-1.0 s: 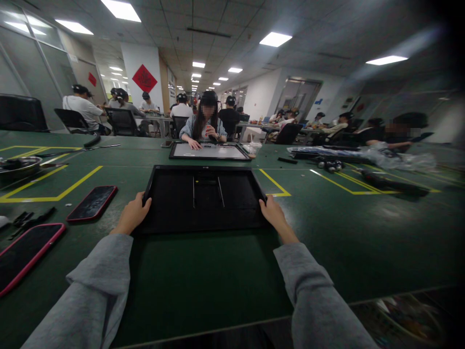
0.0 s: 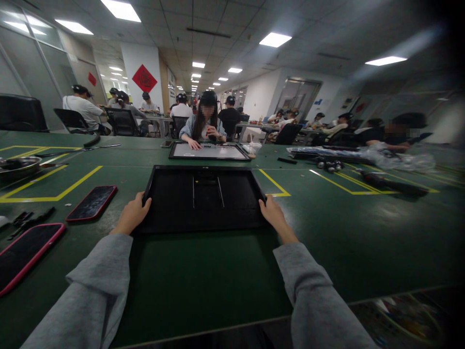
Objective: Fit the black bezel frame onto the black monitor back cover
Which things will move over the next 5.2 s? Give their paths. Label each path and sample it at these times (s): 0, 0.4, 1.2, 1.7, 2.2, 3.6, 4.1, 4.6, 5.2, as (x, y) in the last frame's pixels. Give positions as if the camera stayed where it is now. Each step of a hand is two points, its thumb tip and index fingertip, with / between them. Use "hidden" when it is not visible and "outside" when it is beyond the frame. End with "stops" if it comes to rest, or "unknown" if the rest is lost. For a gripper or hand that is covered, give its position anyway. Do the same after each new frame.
black bezel frame: (204, 198) (204, 198) (205, 197) (205, 199) (205, 199) (205, 188) (202, 183) (198, 190) (203, 197)
left hand: (151, 199)/(144, 193) (151, 199)/(144, 194) (150, 199)/(144, 194) (150, 199)/(144, 194) (150, 199)/(144, 194) (147, 192)/(142, 183) (140, 188)/(136, 178) unknown
right hand: (261, 201)/(265, 198) (261, 200)/(265, 198) (262, 200)/(265, 199) (262, 200)/(265, 199) (262, 200)/(265, 199) (269, 195)/(269, 191) (269, 191)/(269, 187) (261, 200)/(260, 192) (266, 204)/(265, 198)

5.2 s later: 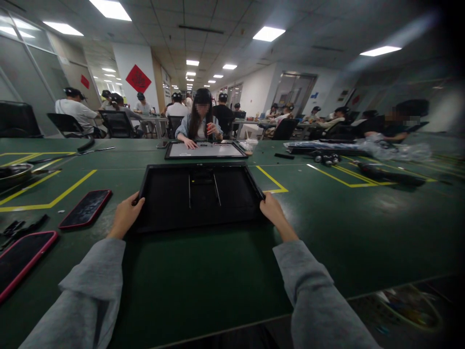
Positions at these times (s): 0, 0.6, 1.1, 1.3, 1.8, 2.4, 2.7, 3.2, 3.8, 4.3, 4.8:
black bezel frame: (200, 197) (200, 198) (208, 198) (224, 197) (254, 193) (273, 188) (273, 186) (283, 176) (278, 185) (277, 184) (235, 198)
black monitor back cover: (201, 198) (201, 198) (210, 199) (224, 198) (254, 194) (272, 188) (272, 188) (272, 188) (272, 188) (272, 188) (234, 198)
left hand: (144, 198)/(141, 192) (144, 199)/(141, 195) (152, 204)/(154, 204) (171, 202)/(172, 202) (196, 200)/(200, 198) (160, 201)/(163, 197) (161, 202)/(164, 198) (162, 204)/(165, 200) (162, 205)/(166, 200) (165, 204)/(169, 200) (191, 209)/(193, 209)
right hand: (264, 201)/(262, 195) (260, 198)/(262, 195) (272, 199)/(272, 194) (263, 192)/(266, 185) (201, 213)/(200, 197) (233, 204)/(228, 193) (233, 197)/(237, 196) (242, 188)/(246, 187) (239, 192)/(245, 185) (241, 200)/(235, 187) (195, 229)/(188, 208)

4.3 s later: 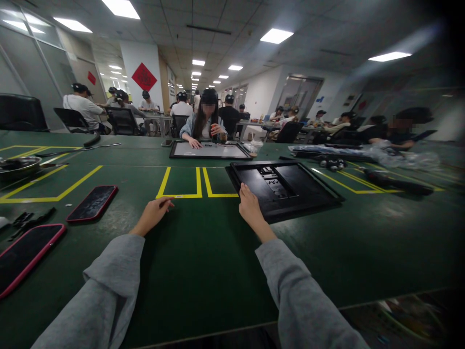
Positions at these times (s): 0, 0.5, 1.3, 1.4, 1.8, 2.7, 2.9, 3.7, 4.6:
black bezel frame: (283, 187) (241, 200) (204, 200) (203, 200) (209, 199) (205, 196) (205, 195) (206, 190) (211, 170)
black monitor back cover: (278, 190) (240, 199) (207, 200) (206, 199) (208, 200) (206, 195) stops
left hand: (171, 202)/(174, 198) (197, 209)/(199, 208) (144, 193)/(144, 191) (145, 192)/(144, 188) (161, 199)/(155, 191) (150, 197)/(145, 190) (152, 198)/(148, 192) (150, 197)/(147, 190) (141, 192)/(131, 178)
right hand: (246, 202)/(240, 189) (200, 228)/(193, 207) (257, 192)/(265, 185) (266, 196)/(275, 191) (275, 199)/(276, 199) (266, 200)/(266, 200) (265, 199)/(264, 198) (267, 197)/(266, 193) (287, 190)/(290, 182)

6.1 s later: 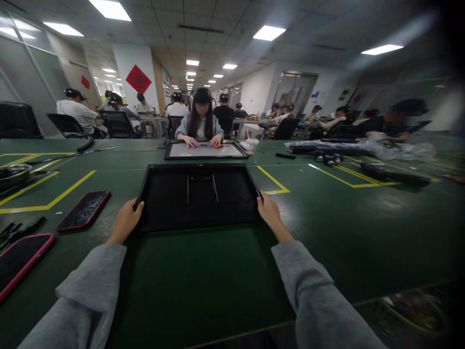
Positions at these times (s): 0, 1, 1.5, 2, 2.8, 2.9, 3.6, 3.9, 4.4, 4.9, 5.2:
black bezel frame: (200, 196) (199, 195) (199, 196) (198, 195) (198, 195) (199, 195) (249, 194) (249, 193) (274, 186) (275, 183) (278, 173)
black monitor back cover: (201, 197) (201, 197) (201, 197) (201, 197) (199, 196) (199, 196) (249, 195) (249, 194) (275, 187) stops
left hand: (143, 202)/(141, 198) (140, 200)/(137, 197) (142, 203)/(138, 197) (142, 202)/(138, 195) (139, 203)/(138, 198) (139, 203)/(138, 198) (191, 206)/(195, 201) (185, 205)/(189, 200) (167, 204)/(170, 199) (169, 206)/(173, 200) (170, 207)/(174, 202)
right hand: (260, 197)/(261, 190) (261, 196)/(261, 193) (260, 196)/(259, 194) (260, 196)/(260, 193) (260, 194)/(260, 195) (260, 194)/(261, 195) (197, 218)/(195, 204) (198, 218)/(195, 212) (232, 201)/(231, 194) (237, 193)/(242, 194) (240, 189)/(245, 189)

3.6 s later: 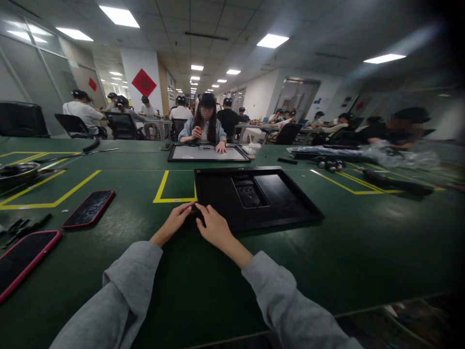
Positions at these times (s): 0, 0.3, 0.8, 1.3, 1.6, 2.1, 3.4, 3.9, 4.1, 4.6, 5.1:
black bezel frame: (250, 198) (250, 197) (276, 190) (276, 188) (279, 178) (281, 188) (281, 189) (281, 189) (281, 189) (278, 190) (242, 199)
black monitor back cover: (250, 199) (250, 198) (276, 191) (274, 191) (274, 191) (274, 191) (274, 191) (274, 191) (274, 191) (274, 191) (238, 201)
left hand: (193, 208)/(197, 202) (188, 207)/(191, 202) (170, 205)/(172, 200) (172, 207)/(175, 201) (172, 208)/(177, 203) (172, 209)/(177, 204) (172, 209)/(178, 206) (173, 210)/(178, 206) (173, 210)/(178, 206) (179, 210)/(183, 205) (188, 208)/(191, 203)
right hand: (198, 220)/(197, 206) (200, 220)/(197, 214) (234, 205)/(232, 197) (239, 197)/(243, 198) (242, 192)/(247, 193) (247, 198)/(249, 197) (237, 207)/(235, 194) (237, 206)/(234, 194) (237, 206)/(235, 194) (233, 206)/(229, 195) (189, 227)/(186, 214)

